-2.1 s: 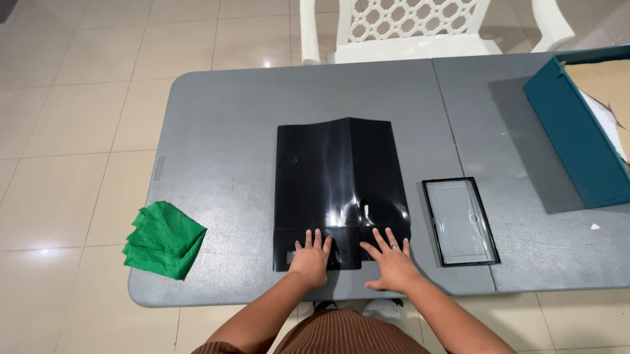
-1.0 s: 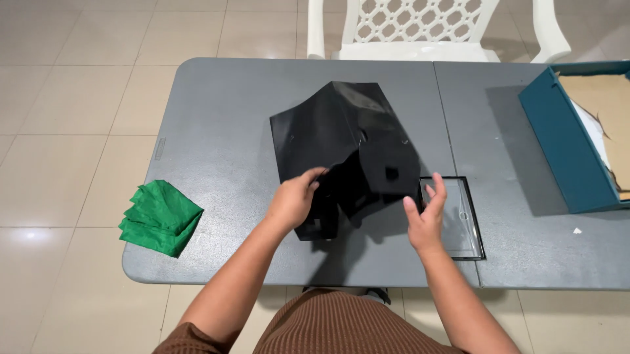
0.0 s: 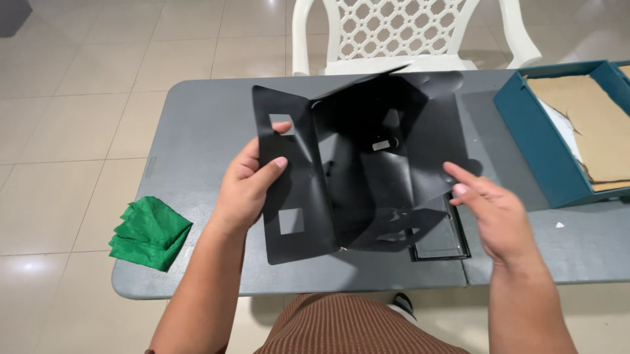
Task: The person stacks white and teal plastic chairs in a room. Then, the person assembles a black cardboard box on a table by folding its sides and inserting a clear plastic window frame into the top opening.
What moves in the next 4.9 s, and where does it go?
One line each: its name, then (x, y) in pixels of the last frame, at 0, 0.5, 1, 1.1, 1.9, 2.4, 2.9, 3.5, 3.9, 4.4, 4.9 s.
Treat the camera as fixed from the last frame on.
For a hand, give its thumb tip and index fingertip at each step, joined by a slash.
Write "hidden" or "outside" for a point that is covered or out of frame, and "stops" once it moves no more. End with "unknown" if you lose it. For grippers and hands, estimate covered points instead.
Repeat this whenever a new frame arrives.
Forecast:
black foldable box: (359, 165) (386, 164) (388, 170) (384, 173) (369, 158) (342, 179) (351, 178) (369, 186) (383, 180) (371, 201) (379, 187)
left hand: (286, 163)/(289, 128) (295, 173)/(299, 144) (340, 213)/(322, 176) (332, 193)/(314, 177) (349, 195)/(321, 177) (330, 177)/(309, 166) (335, 184)/(304, 186) (339, 201)/(326, 176) (401, 231)/(388, 191) (418, 212)/(407, 179) (383, 190)/(380, 160)
right hand: (454, 190)/(449, 168) (480, 192)/(486, 155) (463, 151)/(461, 119) (477, 159)/(454, 127) (403, 226)/(411, 177) (383, 243)/(370, 197) (389, 247)/(391, 194) (411, 247)/(408, 215) (415, 250)/(430, 218) (429, 242)/(473, 218) (458, 223)/(470, 197)

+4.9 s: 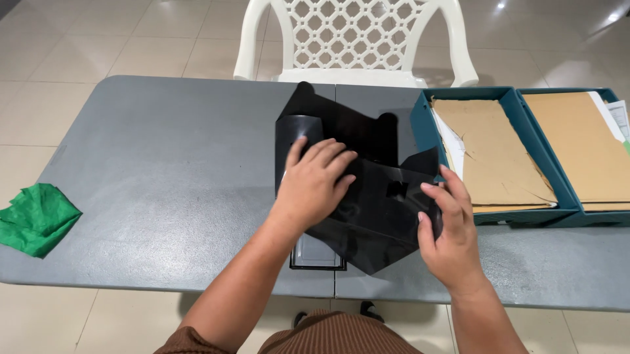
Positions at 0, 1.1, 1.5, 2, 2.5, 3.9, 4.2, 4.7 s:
black foldable box: (354, 182) (362, 194) (360, 194) (367, 187) (361, 192) (356, 181) (331, 182) (312, 172)
left hand: (355, 182)/(353, 153) (329, 197)/(305, 182) (331, 204)/(311, 182) (330, 207)/(302, 147) (317, 182)/(282, 145) (293, 172)/(254, 143) (273, 170)/(234, 158) (352, 219)/(356, 205)
right hand: (421, 215)/(428, 187) (429, 207)/(458, 172) (422, 214)/(453, 174) (436, 199)/(462, 184) (430, 196)/(458, 176) (406, 203)/(445, 157) (382, 238)/(420, 170) (406, 207)/(398, 196)

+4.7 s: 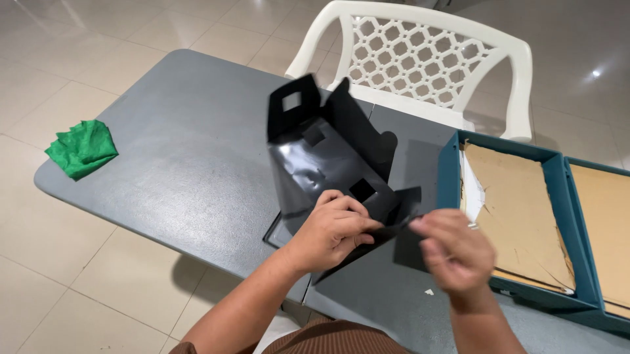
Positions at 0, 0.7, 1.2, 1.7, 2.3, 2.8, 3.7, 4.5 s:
black foldable box: (340, 182) (379, 209) (382, 206) (379, 181) (389, 207) (381, 217) (378, 208) (380, 208)
left hand: (368, 236)/(375, 223) (288, 164)/(301, 171) (337, 215)/(318, 166) (363, 222)/(343, 186) (339, 207)/(326, 206) (305, 149)/(316, 145) (339, 235)/(309, 195) (326, 227)/(326, 184)
right hand: (425, 235)/(419, 223) (389, 208)/(394, 203) (382, 198)/(382, 191) (412, 187)/(410, 163) (402, 215)/(429, 155) (367, 225)/(370, 216) (369, 216)/(363, 205) (363, 223)/(361, 214)

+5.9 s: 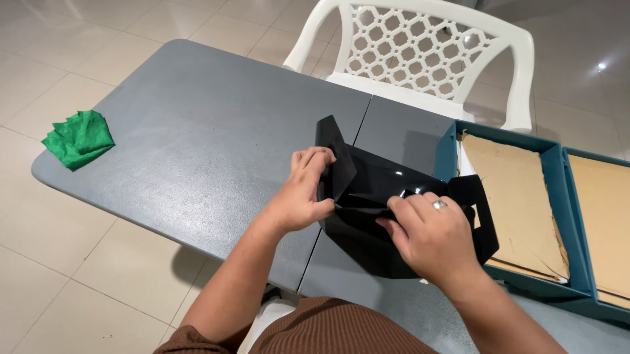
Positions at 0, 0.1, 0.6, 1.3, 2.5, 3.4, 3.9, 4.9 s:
black foldable box: (394, 205) (395, 204) (393, 205) (388, 205) (391, 214) (387, 201) (382, 196) (388, 215)
left hand: (332, 204)/(333, 162) (337, 204)/(329, 159) (345, 178)/(337, 169) (360, 183)/(341, 164) (354, 171)/(354, 166) (337, 159)/(340, 148) (335, 160)/(343, 156) (358, 202)/(384, 200)
right hand: (384, 224)/(393, 206) (392, 226)/(392, 211) (358, 238)/(374, 240) (375, 187)/(385, 187) (370, 214)/(374, 208) (400, 217)/(402, 212) (413, 214)/(428, 191) (437, 195)/(436, 177)

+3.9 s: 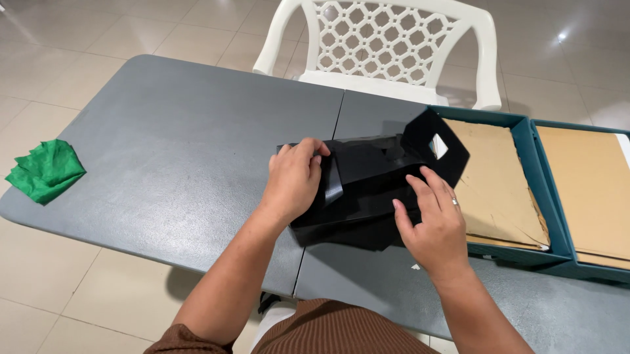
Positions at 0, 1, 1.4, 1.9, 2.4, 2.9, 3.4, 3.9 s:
black foldable box: (366, 189) (374, 207) (375, 208) (369, 211) (385, 222) stops
left hand: (317, 157)/(325, 153) (343, 197)/(369, 193) (346, 195)/(372, 188) (349, 202)/(374, 197) (352, 195)/(372, 189) (347, 209)/(340, 204) (358, 202)/(343, 194) (350, 187)/(345, 186)
right hand: (398, 204)/(410, 180) (420, 183)/(417, 166) (436, 183)/(428, 170) (426, 199)/(433, 176) (435, 207)/(438, 198) (444, 216)/(447, 210) (443, 207)/(446, 206) (438, 207)/(439, 202)

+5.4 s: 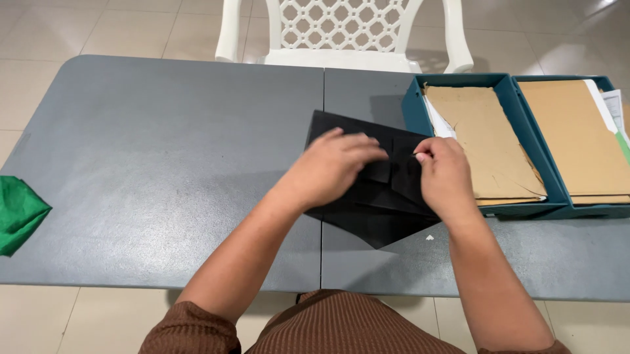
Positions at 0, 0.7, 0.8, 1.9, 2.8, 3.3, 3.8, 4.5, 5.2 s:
black foldable box: (374, 179) (371, 180) (371, 177) (373, 169) (376, 177) (361, 174) (359, 170) (358, 169) (367, 157)
left hand: (359, 176)/(383, 167) (335, 166)/(347, 162) (351, 187)/(359, 181) (358, 217)/(360, 212) (307, 229)/(299, 219) (329, 166)/(328, 131) (322, 161)/(321, 130) (312, 156)/(313, 124) (321, 145)/(338, 122)
right hand: (421, 155)/(419, 152) (408, 154)/(405, 146) (406, 152)/(404, 144) (408, 146)/(407, 135) (437, 135)/(437, 124) (393, 174)/(393, 143) (391, 173)/(397, 137) (398, 171)/(404, 133) (364, 206)/(364, 187)

